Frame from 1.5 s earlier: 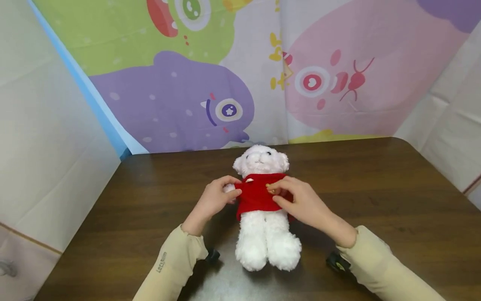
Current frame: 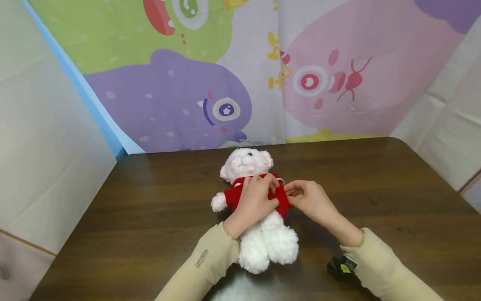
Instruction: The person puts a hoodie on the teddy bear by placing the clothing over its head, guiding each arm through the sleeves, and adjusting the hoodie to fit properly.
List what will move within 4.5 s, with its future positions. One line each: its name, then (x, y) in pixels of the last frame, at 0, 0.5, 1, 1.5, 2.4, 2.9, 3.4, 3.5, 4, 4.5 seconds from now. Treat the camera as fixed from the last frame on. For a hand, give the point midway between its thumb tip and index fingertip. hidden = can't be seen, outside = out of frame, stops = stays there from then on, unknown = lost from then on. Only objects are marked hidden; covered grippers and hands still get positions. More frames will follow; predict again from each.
white teddy bear: (259, 212) (258, 210) (257, 205) (261, 213) (269, 209) (267, 208) (271, 211) (271, 212) (270, 205) (270, 206)
small red hoodie: (261, 194) (259, 194) (268, 190) (261, 193) (267, 192) (266, 188) (270, 198) (270, 199) (269, 190) (269, 193)
left hand: (272, 190) (273, 188) (263, 187) (278, 182) (258, 189) (244, 198) (243, 217) (243, 218) (243, 198) (247, 200)
right hand: (281, 191) (281, 190) (289, 176) (285, 180) (296, 176) (284, 186) (290, 209) (291, 211) (283, 202) (284, 201)

